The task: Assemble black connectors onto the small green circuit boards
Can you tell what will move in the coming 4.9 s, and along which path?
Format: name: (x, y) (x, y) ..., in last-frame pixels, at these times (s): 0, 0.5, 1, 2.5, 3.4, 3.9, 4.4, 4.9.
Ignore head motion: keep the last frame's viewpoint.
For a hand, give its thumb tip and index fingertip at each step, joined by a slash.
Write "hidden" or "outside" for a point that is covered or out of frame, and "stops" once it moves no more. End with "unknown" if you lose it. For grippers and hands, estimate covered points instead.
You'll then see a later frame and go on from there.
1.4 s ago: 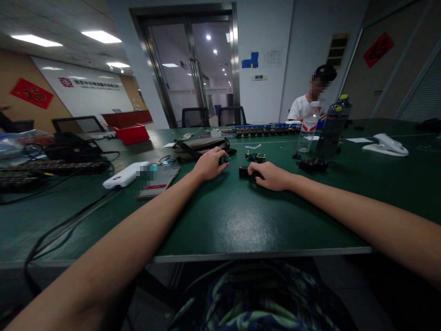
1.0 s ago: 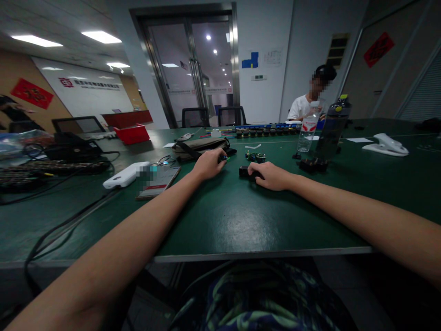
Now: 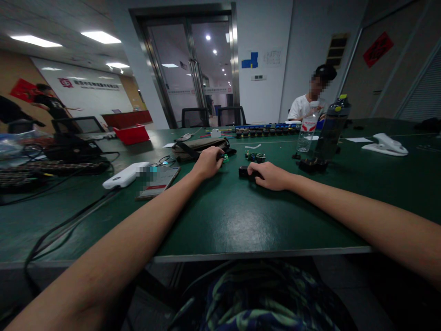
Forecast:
small green circuit board: (224, 157) (225, 158) (225, 157) (225, 155) (225, 156) (230, 165) (233, 171) (233, 171)
black casing with glossy face: (254, 175) (254, 176) (254, 175) (254, 175) (254, 176) (256, 169) (257, 165) (256, 164)
left hand: (222, 160)/(225, 156) (222, 159)/(225, 156) (222, 159)/(223, 156) (222, 157)/(224, 156) (223, 158)/(226, 158) (228, 166)/(231, 165) (229, 171)/(233, 169) (230, 171)/(233, 169)
right hand: (256, 179)/(248, 176) (256, 179)/(248, 176) (256, 180)/(248, 176) (256, 180)/(248, 176) (256, 180)/(248, 176) (257, 173)/(250, 167) (258, 169)/(250, 162) (257, 168)/(248, 162)

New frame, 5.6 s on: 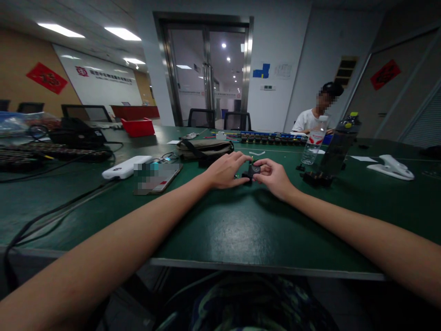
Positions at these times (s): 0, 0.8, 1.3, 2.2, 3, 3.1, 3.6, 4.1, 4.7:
black casing with glossy face: (254, 170) (251, 173) stops
left hand: (248, 179)/(251, 163) (249, 182)/(250, 169) (243, 183)/(247, 173) stops
right hand: (253, 176)/(254, 166) (252, 180)/(250, 170) (253, 182)/(251, 172) (251, 186)/(246, 175) (252, 182)/(248, 171) (252, 182)/(248, 171) stops

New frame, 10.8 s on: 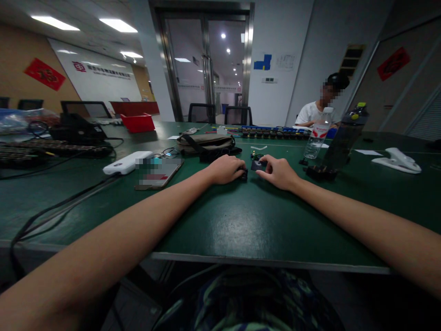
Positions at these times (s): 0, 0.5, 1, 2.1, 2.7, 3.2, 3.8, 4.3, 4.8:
small green circuit board: hidden hidden hidden (245, 158) (252, 164) (252, 172) (251, 181) stops
small black connector housing: (244, 175) (245, 174) (244, 176) (244, 176) (244, 176) (241, 170) stops
left hand: (244, 172)/(243, 171) (246, 171)/(238, 174) (239, 165)/(239, 165) (250, 164)/(247, 154) (260, 173)/(258, 159) (240, 178)/(242, 167) (236, 172)/(242, 163) stops
right hand: (256, 172)/(258, 164) (259, 177)/(256, 169) (262, 177)/(258, 170) (257, 171)/(254, 162) (255, 173)/(254, 172) (257, 175)/(257, 176) (256, 182)/(254, 182) (252, 185)/(252, 184) (255, 184)/(248, 176)

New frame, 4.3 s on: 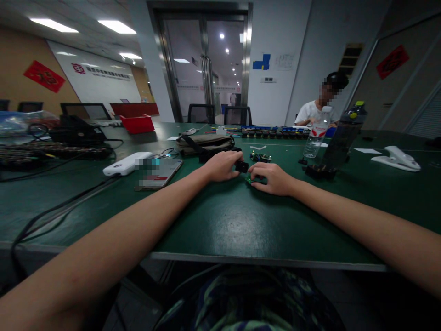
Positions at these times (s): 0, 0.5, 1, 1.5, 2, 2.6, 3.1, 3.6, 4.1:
right hand: (252, 185)/(252, 184) (254, 184)/(248, 176) (255, 183)/(247, 174) (253, 185)/(253, 185) (254, 185)/(251, 184) (253, 185)/(251, 186) (255, 182)/(252, 183) (255, 183)/(251, 186) (253, 186)/(250, 186)

